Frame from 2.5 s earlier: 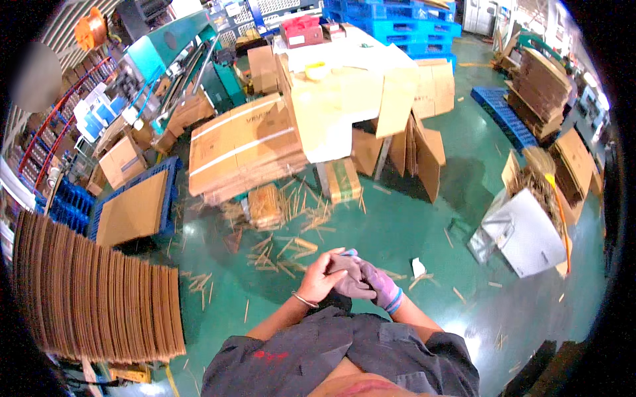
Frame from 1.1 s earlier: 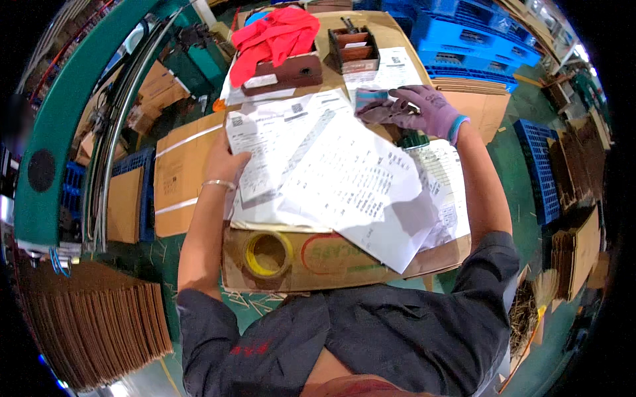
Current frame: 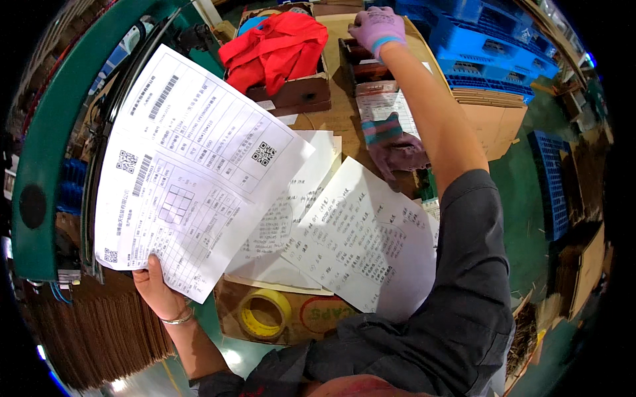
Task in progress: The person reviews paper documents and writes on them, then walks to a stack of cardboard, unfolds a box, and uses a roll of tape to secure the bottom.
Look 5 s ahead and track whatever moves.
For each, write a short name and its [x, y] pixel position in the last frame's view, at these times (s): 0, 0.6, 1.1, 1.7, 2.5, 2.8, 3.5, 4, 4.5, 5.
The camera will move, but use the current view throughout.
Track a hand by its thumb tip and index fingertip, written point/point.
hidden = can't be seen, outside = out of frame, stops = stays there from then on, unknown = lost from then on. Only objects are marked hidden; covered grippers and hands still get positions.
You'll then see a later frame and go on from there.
printed form with QR codes: [194, 174] [253, 183] [404, 231] [411, 284] [407, 274] [404, 272] [399, 290] [408, 262] [445, 204] [370, 251]
pen with black grip: hidden hidden [520, 273] [427, 377] [425, 346] [420, 328] [454, 321] [467, 320] [479, 301] [457, 313]
handwritten paper sheet: [363, 238] [363, 238] [363, 238] [363, 238] [363, 238] [363, 238] [363, 238] [363, 238] [375, 256] [375, 311]
left hand: [151, 256]/[148, 243] [179, 228]/[178, 209] [342, 231]/[336, 213] [390, 356]/[391, 345] [343, 311]/[352, 299] [343, 313]/[349, 304] [330, 309]/[337, 310] [353, 313]/[367, 307] [402, 324]/[416, 305] [347, 334]/[351, 326]
right hand: [352, 26]/[361, 16] outside [562, 249]/[560, 229] [437, 352]/[434, 343] [412, 321]/[416, 309] [407, 309]/[404, 297] [436, 299]/[453, 279] [467, 282]/[470, 274] [475, 265]/[481, 255] [455, 279]/[455, 270]

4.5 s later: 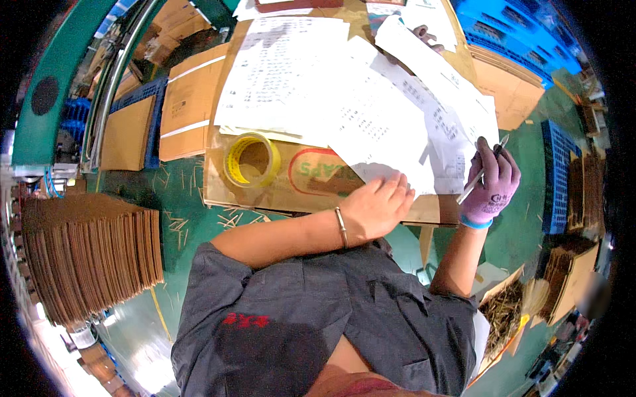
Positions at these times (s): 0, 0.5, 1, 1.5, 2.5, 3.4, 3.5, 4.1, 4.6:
printed form with QR codes: [442, 84] [366, 97] [372, 113] [373, 133] [384, 145] [361, 165] [365, 160] [383, 165] [366, 163]
pen with black grip: [482, 172] [460, 180] [410, 190] [388, 217] [483, 200] [440, 192] [440, 189] [479, 175] [428, 206]
handwritten paper sheet: [373, 124] [371, 169] [367, 60] stops
left hand: [397, 212]/[413, 189] [336, 208]/[341, 198] [264, 167]/[267, 148] [354, 186]/[377, 165] [372, 200]/[390, 189] [378, 226]/[393, 211] [382, 223]/[399, 206] [345, 213]/[360, 205] [313, 212]/[324, 204]
right hand: [475, 156]/[480, 139] [454, 167]/[455, 149] [408, 183]/[401, 166] [377, 218]/[378, 192] [465, 187]/[488, 162] [430, 189]/[431, 165] [434, 185]/[433, 162] [454, 176]/[481, 147] [420, 222]/[416, 213]

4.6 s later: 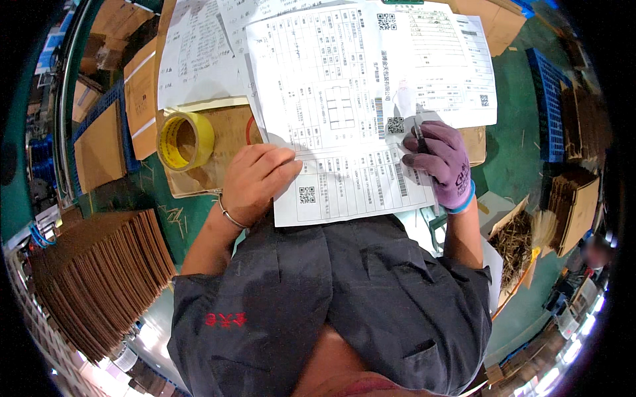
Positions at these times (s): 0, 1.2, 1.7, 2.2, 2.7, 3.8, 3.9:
printed form with QR codes: [333, 109] [323, 83] [320, 80] [323, 80] [323, 81] [334, 58] [335, 56]
pen with black grip: [421, 147] [416, 138] [412, 135] [427, 145] [412, 171] [465, 157] [465, 151]
left hand: [289, 178]/[298, 166] [283, 153]/[252, 110] [279, 148]/[256, 107] [321, 168]/[343, 144] [289, 186]/[301, 156] [370, 117]/[369, 99] [370, 118]/[370, 103]
right hand: [415, 166]/[409, 158] [396, 131]/[415, 112] [397, 130]/[409, 110] [403, 138]/[418, 120] [398, 178]/[393, 154] [433, 157]/[439, 132] [436, 148]/[440, 124]

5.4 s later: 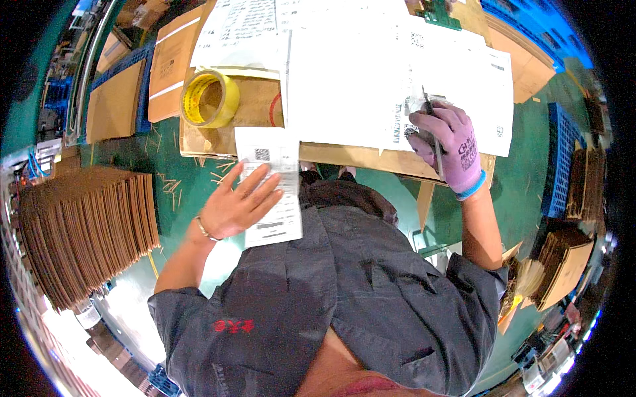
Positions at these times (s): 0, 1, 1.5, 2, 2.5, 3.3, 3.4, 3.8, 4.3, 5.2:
printed form with QR codes: [353, 87] [364, 83] [346, 52] [339, 47] stops
pen with black grip: [433, 134] [502, 191] [501, 175] [461, 155] [433, 127] [413, 125] [414, 126] [419, 126] [421, 127] [415, 130]
narrow paper slip: [268, 186] [462, 181] [444, 143] [403, 137] [382, 138] stops
left hand: [260, 204]/[276, 192] [297, 98]/[319, 83] [350, 117]/[374, 85] [377, 169]/[396, 153] [365, 162]/[383, 144] [365, 154]/[381, 144] stops
right hand: [415, 139]/[415, 118] [486, 165]/[486, 138] [476, 142]/[473, 124] [458, 131]/[456, 111] [421, 121]/[414, 106] [390, 118]/[391, 101] [390, 119]/[391, 100] [392, 119]/[395, 104] [400, 120]/[401, 106] [394, 124]/[395, 111]

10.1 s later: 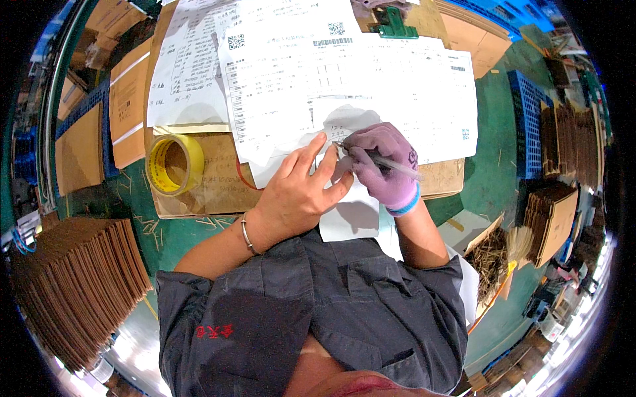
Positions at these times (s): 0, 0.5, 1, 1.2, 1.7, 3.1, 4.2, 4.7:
pen with black grip: [378, 161] [379, 161] [383, 165] [379, 165] [392, 165] [386, 164] [387, 165] [392, 164]
right hand: [355, 160]/[355, 149] [356, 161]/[356, 149] [361, 169]/[358, 154] [356, 168]/[356, 153] [367, 164]/[365, 152] [361, 159]/[360, 150] [366, 163]/[361, 154] [368, 164]/[365, 156]

